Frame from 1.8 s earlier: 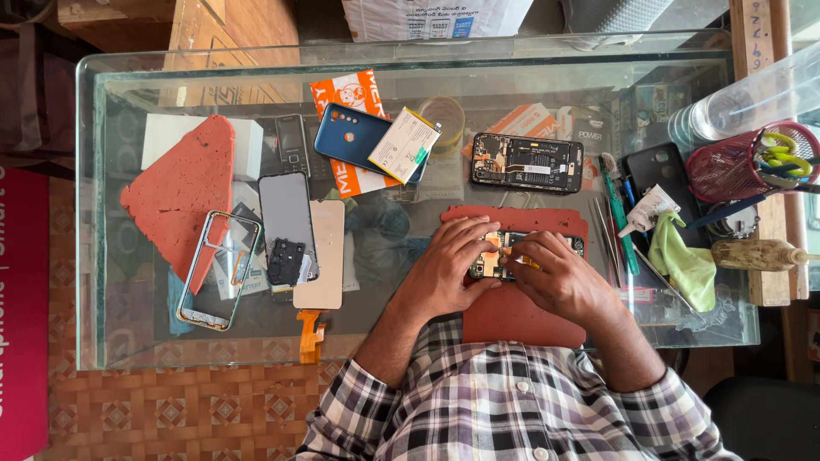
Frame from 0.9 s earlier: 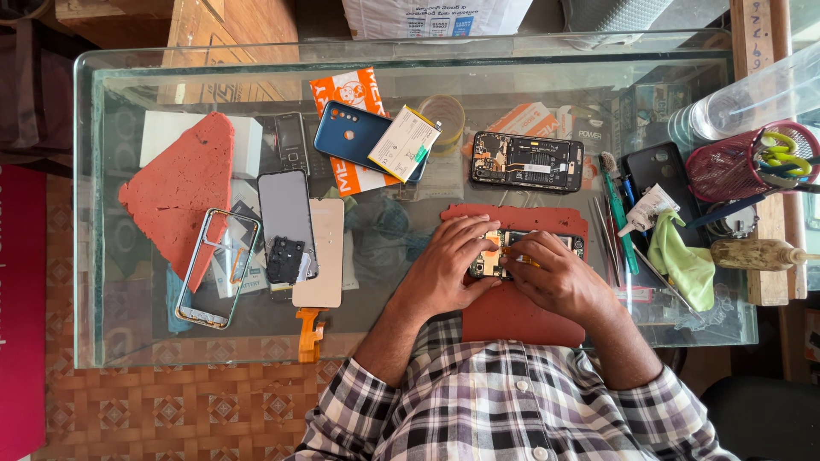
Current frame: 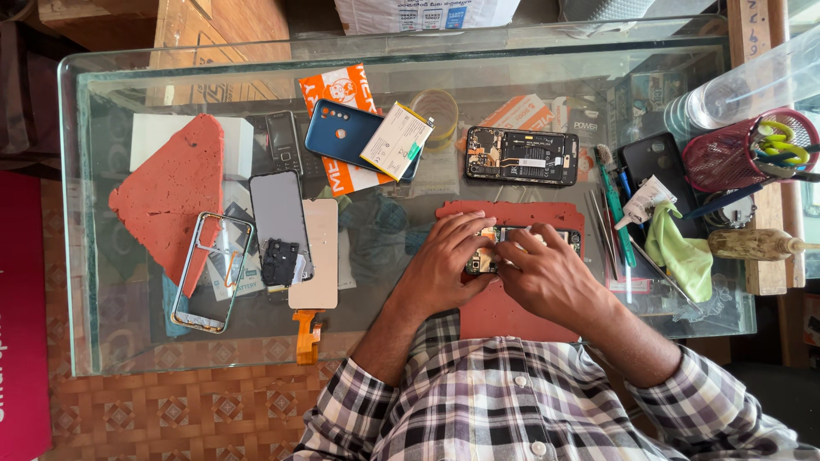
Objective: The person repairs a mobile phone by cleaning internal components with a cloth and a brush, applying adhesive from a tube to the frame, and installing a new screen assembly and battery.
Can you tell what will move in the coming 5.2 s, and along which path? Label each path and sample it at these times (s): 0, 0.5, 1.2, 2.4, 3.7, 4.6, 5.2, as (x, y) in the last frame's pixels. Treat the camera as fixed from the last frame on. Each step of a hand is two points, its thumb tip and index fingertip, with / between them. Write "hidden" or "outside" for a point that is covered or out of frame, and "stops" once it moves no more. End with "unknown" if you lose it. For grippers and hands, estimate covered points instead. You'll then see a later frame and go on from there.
right hand: (505, 283)/(508, 272) (518, 260)/(513, 242) (514, 265)/(503, 248) (514, 267)/(503, 248) (516, 263)/(505, 246) (509, 265)/(500, 248) (508, 268)/(503, 250)

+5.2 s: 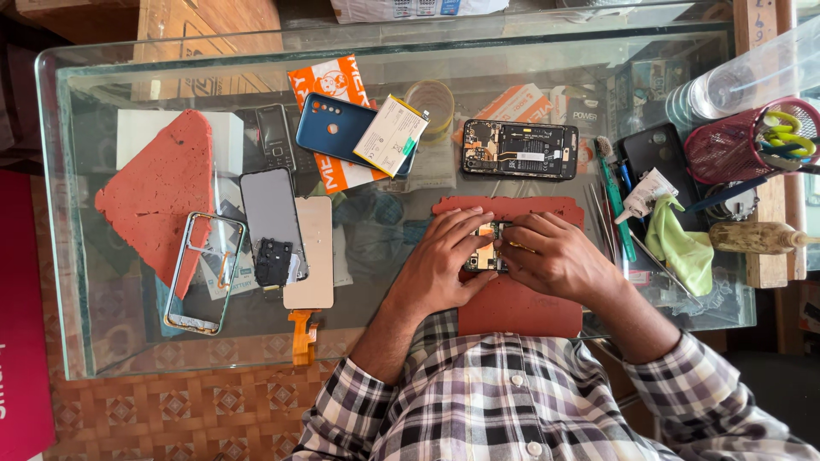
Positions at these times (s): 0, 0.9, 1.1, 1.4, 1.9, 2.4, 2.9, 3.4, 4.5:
left hand: (494, 276)/(490, 240) (494, 277)/(490, 243) (494, 276)/(489, 242) (495, 276)/(491, 241) (495, 277)/(490, 242) (495, 276)/(491, 240) (495, 276)/(490, 240) (495, 277)/(489, 241) (496, 256)/(488, 240)
right hand: (506, 264)/(501, 246) (509, 260)/(505, 247) (510, 260)/(507, 248) (514, 267)/(505, 249) (511, 262)/(505, 244) (512, 264)/(505, 249) (513, 265)/(504, 247) (508, 261)/(503, 246) (517, 254)/(517, 237)

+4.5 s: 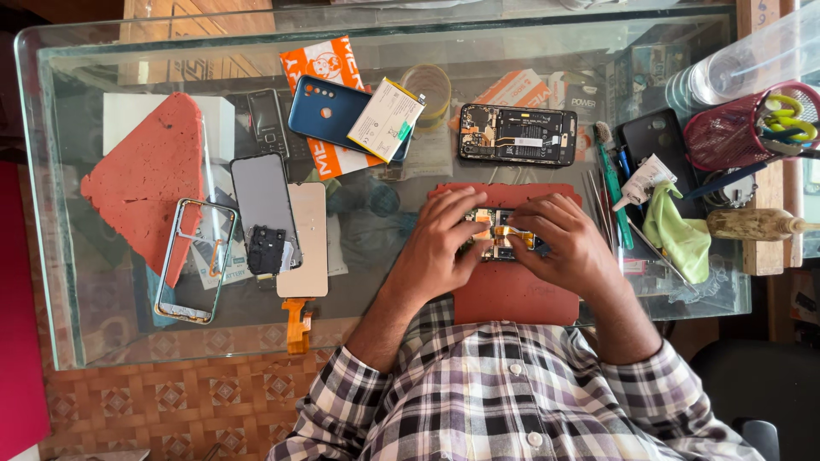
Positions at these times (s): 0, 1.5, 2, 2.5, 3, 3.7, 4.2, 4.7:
left hand: (492, 244)/(485, 228) (484, 231)/(472, 219) (486, 234)/(469, 226) (495, 248)/(477, 221) (497, 269)/(494, 230) stops
right hand: (514, 241)/(514, 224) (501, 241)/(507, 222) (498, 243)/(506, 227) (564, 244)/(561, 236) (561, 251)/(565, 227) (526, 269)/(535, 235) (523, 268)/(536, 229) (503, 278)/(510, 230)

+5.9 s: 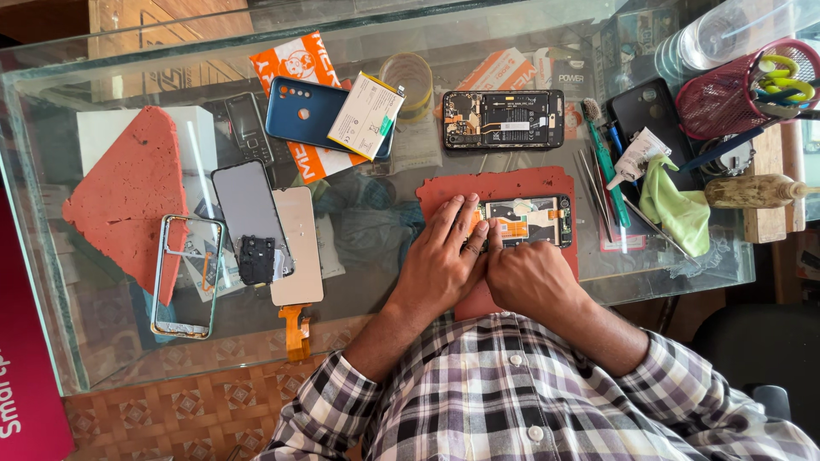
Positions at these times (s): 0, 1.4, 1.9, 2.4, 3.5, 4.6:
left hand: (485, 251)/(483, 219) (487, 255)/(483, 221) (479, 250)/(481, 216) (486, 256)/(480, 220) (496, 255)/(481, 224) (500, 260)/(486, 223)
right hand: (501, 260)/(497, 221) (502, 262)/(495, 221) (509, 250)/(496, 218) (496, 260)/(492, 221) (540, 227)/(548, 208) (515, 199)/(525, 189)

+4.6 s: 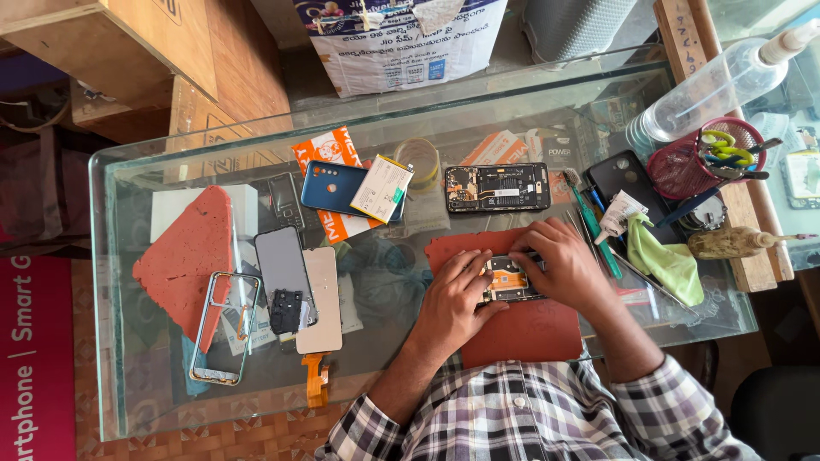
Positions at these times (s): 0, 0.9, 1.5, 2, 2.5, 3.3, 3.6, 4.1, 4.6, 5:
white phone battery with green tab: (382, 188) (382, 188) (378, 190) (380, 185) (506, 240) (524, 285) stops
left hand: (505, 311)/(489, 278) (506, 310)/(494, 251) (504, 308)/(493, 257) (503, 313)/(494, 255) (503, 310)/(492, 255) (508, 317)/(494, 262) (511, 319)/(487, 253) (512, 321)/(502, 269) (510, 315)/(506, 277) (510, 317)/(519, 295)
right hand: (514, 255)/(522, 246) (489, 226)/(501, 211) (387, 211)/(402, 163) (391, 190)/(387, 173) (522, 241)/(514, 184) (527, 280)/(516, 261) (528, 284)/(516, 259) (525, 280)/(522, 243) (528, 283)/(527, 272) (536, 294)/(544, 294)

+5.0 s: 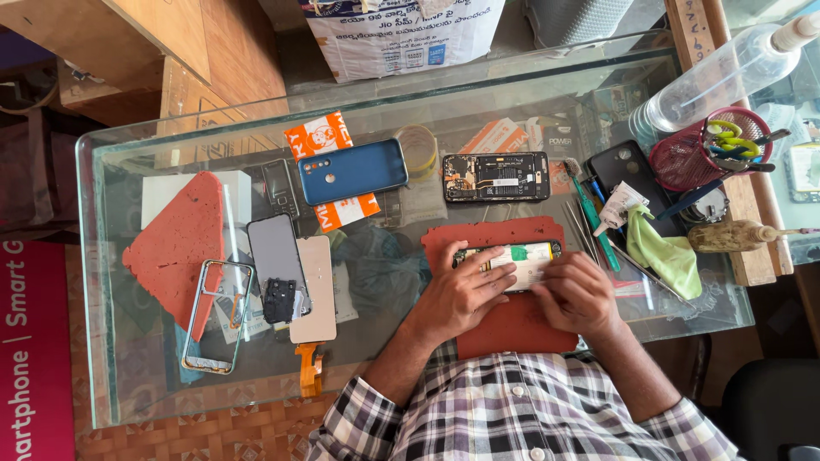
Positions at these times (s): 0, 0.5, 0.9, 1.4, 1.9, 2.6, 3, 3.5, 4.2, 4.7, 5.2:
opened smartphone with orange flex cable: (509, 268) (505, 272) (505, 272) (508, 271) (507, 270) (506, 269) (508, 271) (509, 269) (512, 271) (501, 255) (488, 259)
left hand: (507, 301)/(516, 280) (489, 310)/(474, 264) (491, 304)/(475, 268) (485, 296)/(475, 265) (492, 304)/(477, 266) (492, 303)/(477, 267) (493, 302)/(476, 267) (496, 302)/(479, 267) (484, 309)/(480, 259) (482, 308)/(438, 216) (479, 241)/(475, 232)
right hand: (534, 279)/(542, 279) (507, 280)/(503, 253) (501, 278)/(483, 256) (491, 281)/(490, 267) (491, 255)/(494, 242) (489, 257)/(494, 242) (492, 241)/(493, 233) (552, 274)/(532, 258) (552, 287)/(547, 261) (534, 269)/(522, 246) (500, 284)/(499, 271)

